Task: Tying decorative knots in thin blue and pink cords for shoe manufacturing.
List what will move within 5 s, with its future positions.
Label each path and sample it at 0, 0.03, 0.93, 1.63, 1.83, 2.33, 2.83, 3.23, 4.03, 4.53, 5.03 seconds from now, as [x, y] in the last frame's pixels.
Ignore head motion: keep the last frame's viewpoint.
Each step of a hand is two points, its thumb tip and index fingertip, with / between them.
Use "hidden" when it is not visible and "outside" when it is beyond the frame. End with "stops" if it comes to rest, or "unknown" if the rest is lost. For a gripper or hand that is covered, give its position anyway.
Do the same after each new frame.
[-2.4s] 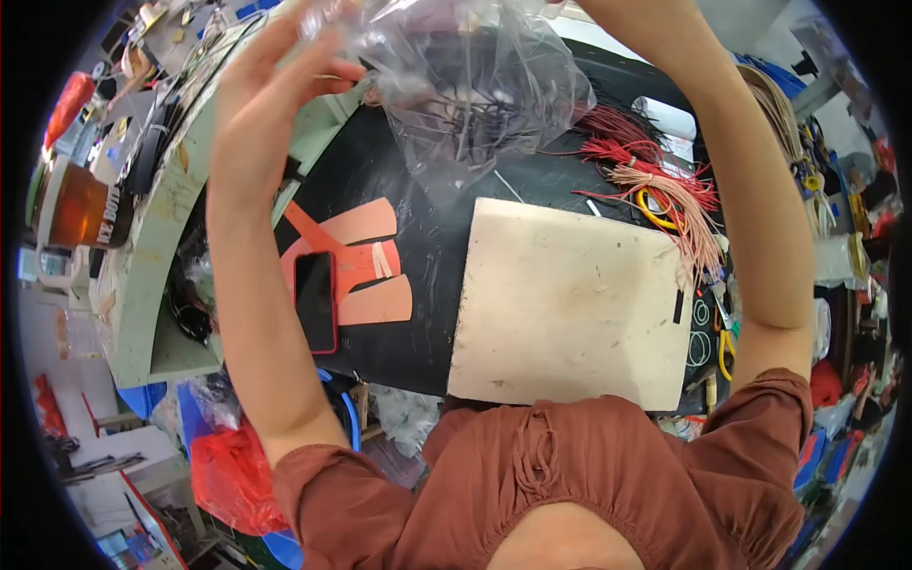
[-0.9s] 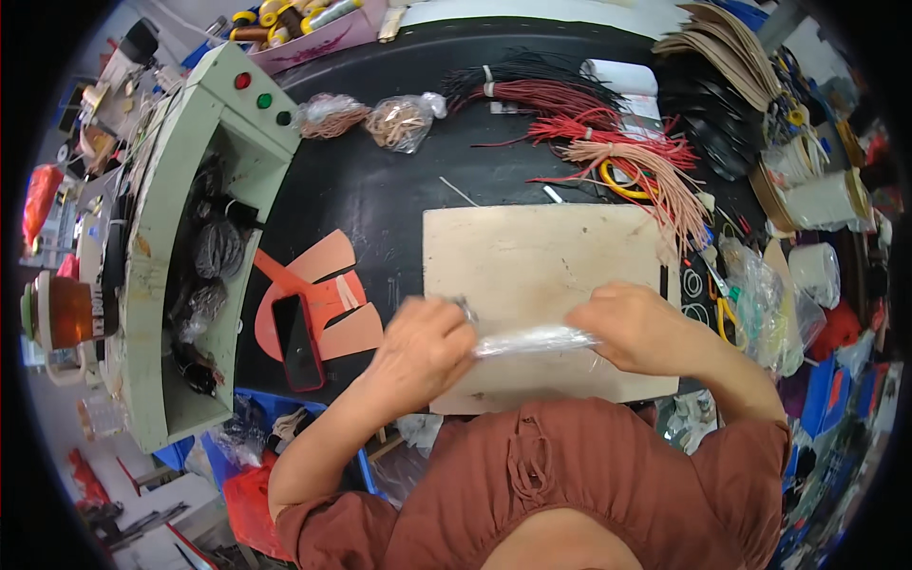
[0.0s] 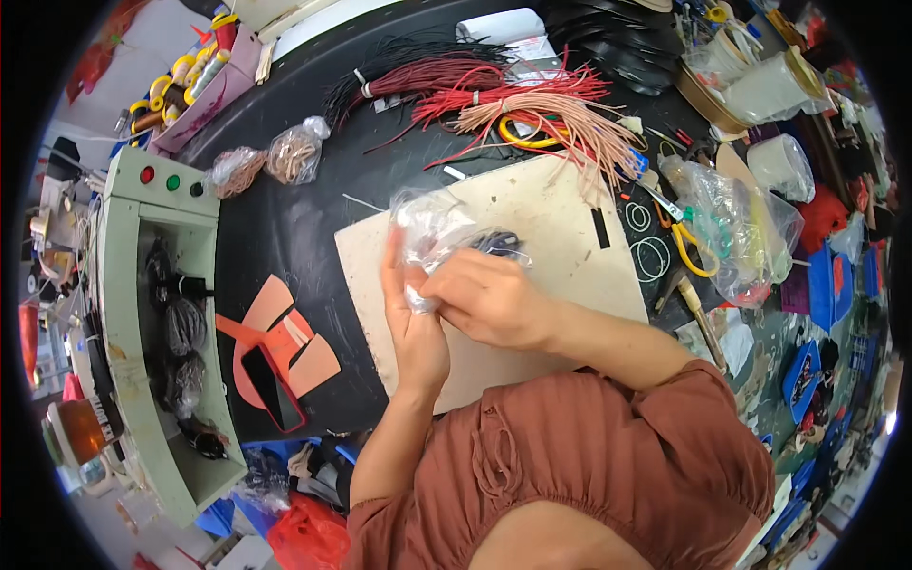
clear plastic bag of dark cords: [456, 242] [447, 243] [414, 288] [361, 254] [258, 199] [245, 226] stops
bundle of pink cords: [559, 114] [559, 114] [559, 114] [559, 114] [539, 112] [484, 168] [491, 221] [550, 237] [460, 271] [436, 259] [436, 259]
white rubber band: [503, 104] [503, 104] [503, 104] [503, 104] [500, 106] [457, 163] [398, 167] [366, 170] stops
single pink cord: hidden hidden hidden hidden hidden hidden hidden hidden hidden [416, 292] [410, 274]
left hand: [420, 276]/[412, 247] [420, 275]/[408, 243] [410, 299]/[389, 263] [344, 223]/[330, 204] [277, 178]/[252, 158] [449, 192]/[441, 177] [388, 177]/[384, 176] [485, 225]/[463, 163] [398, 327]/[358, 292] [401, 309]/[400, 292] [396, 277]/[391, 265]
right hand: [445, 309]/[429, 296] [445, 306]/[433, 294] [432, 273]/[426, 259] [445, 152]/[445, 145] [514, 110]/[518, 96] [476, 175]/[477, 162] [509, 242]/[504, 225] [563, 245]/[554, 232] [470, 275]/[467, 268] [440, 288]/[434, 284] [426, 282]/[413, 270]

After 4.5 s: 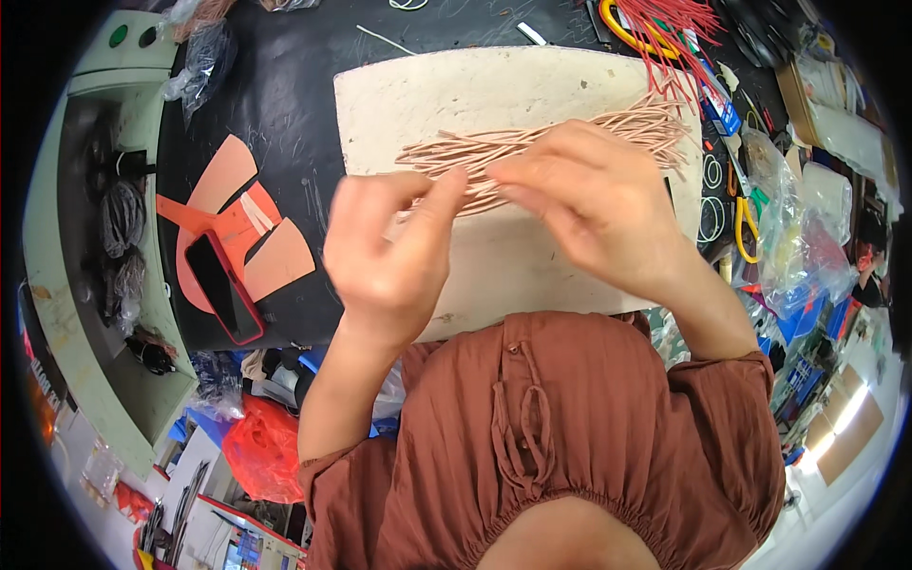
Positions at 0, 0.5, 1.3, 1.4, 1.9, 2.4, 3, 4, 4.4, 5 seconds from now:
single pink cord: [477, 181] [481, 152] [528, 195] [519, 187] [520, 248] [459, 171] [494, 207] [498, 193] [496, 214] [490, 201]
left hand: [441, 201]/[449, 176] [460, 152]/[448, 130] [479, 183]/[476, 157] [493, 193]/[491, 164] [530, 262]/[528, 245] [444, 164]/[453, 148] [475, 206]/[478, 190] [466, 206]/[464, 184] [477, 211]/[487, 200] [475, 202]/[479, 188]
right hand: [523, 187]/[515, 179] [504, 172]/[487, 148] [538, 196]/[539, 188] [538, 182]/[540, 170] [492, 171]/[466, 145] [518, 209]/[499, 195] [511, 186]/[500, 185] [521, 181]/[512, 164] [515, 204]/[495, 167] [522, 183]/[521, 166]

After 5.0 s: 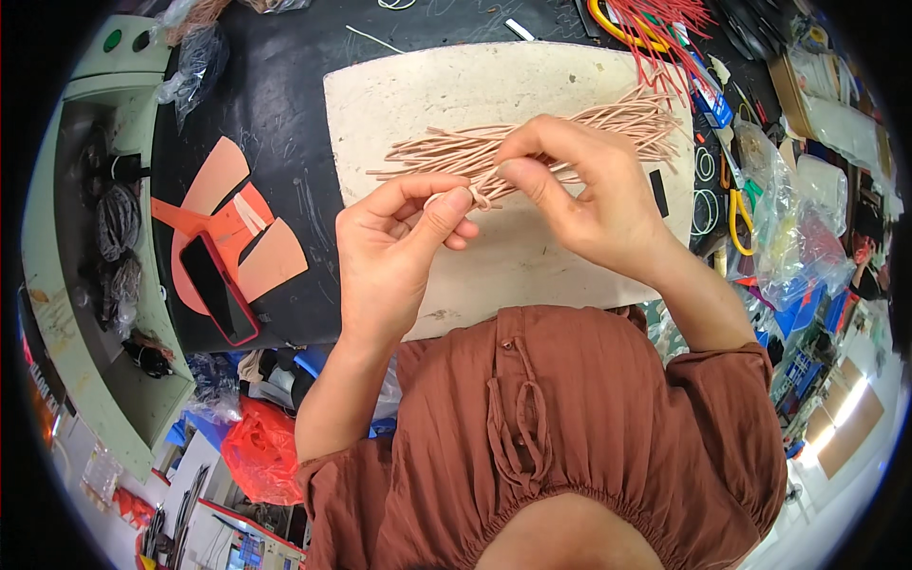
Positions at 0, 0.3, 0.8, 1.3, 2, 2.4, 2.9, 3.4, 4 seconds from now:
single pink cord: [477, 195] [478, 184] [464, 180] [457, 191] [483, 218] [487, 204] [488, 197] [493, 200] [484, 194]
left hand: [462, 197]/[466, 183] [453, 184]/[460, 172] [437, 181]/[447, 168] [407, 177]/[426, 183] [484, 218]/[489, 221] [481, 232]/[482, 193] [480, 217]/[468, 181] [477, 231]/[469, 184] [446, 201]/[463, 187]
right hand: [509, 177]/[508, 159] [496, 200]/[499, 181] [497, 202]/[497, 189] [500, 208]/[509, 200] [502, 200]/[510, 199] [518, 172]/[510, 192] [492, 209]/[487, 200] [491, 208]/[489, 209] [520, 162]/[507, 179]

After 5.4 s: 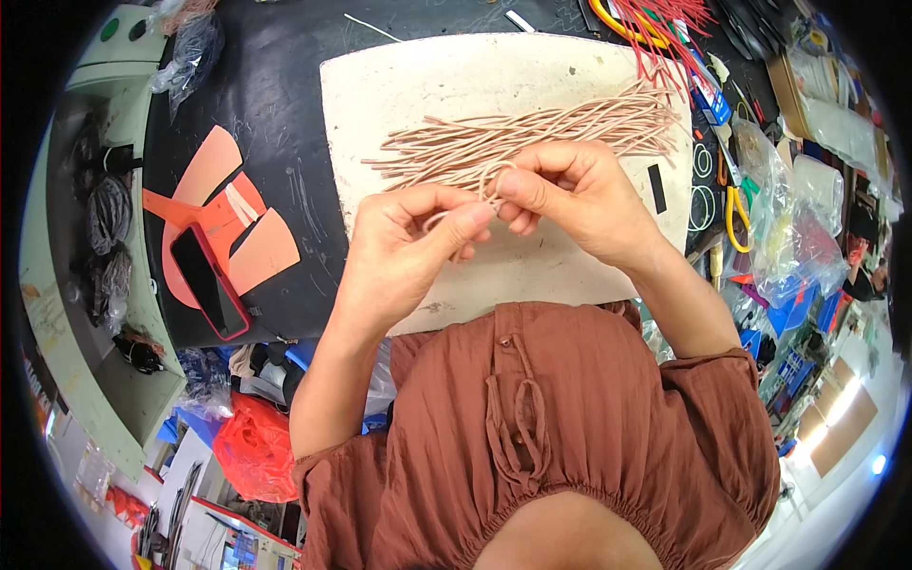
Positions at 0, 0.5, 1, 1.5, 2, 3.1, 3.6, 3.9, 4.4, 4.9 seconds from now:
single pink cord: [487, 202] [239, 116] stops
single pink cord: hidden [470, 132] [472, 133] [474, 159] [483, 162] [471, 169] [486, 199] [471, 215] [468, 145] [478, 187]
left hand: [466, 201]/[475, 201] [388, 133]/[399, 104] [437, 126]/[434, 118] [447, 163]/[446, 137] [465, 179]/[463, 149] [467, 189]/[476, 177] [472, 186]/[470, 171] [476, 200]/[464, 193] [432, 149]/[448, 148] [455, 204]/[453, 178]
right hand: [509, 171]/[500, 191] [503, 137]/[505, 133] [495, 142]/[483, 127] [517, 160]/[519, 159] [507, 158]/[514, 151] [485, 181]/[486, 155] [494, 168]/[492, 160] [490, 193]/[484, 190] [498, 162]/[494, 149] [495, 157]/[485, 138]

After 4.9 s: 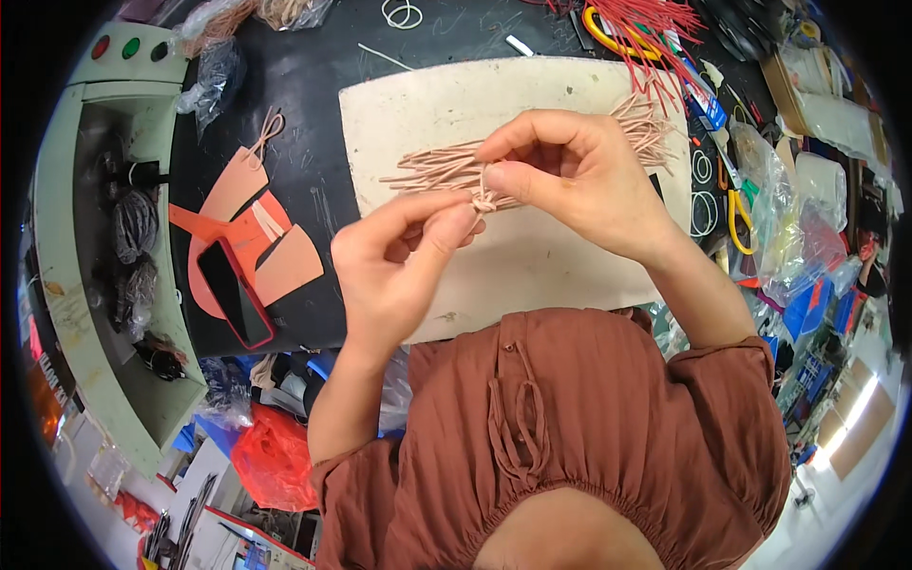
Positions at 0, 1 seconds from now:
left hand: [462, 217]/[460, 194] [458, 199]/[457, 180]

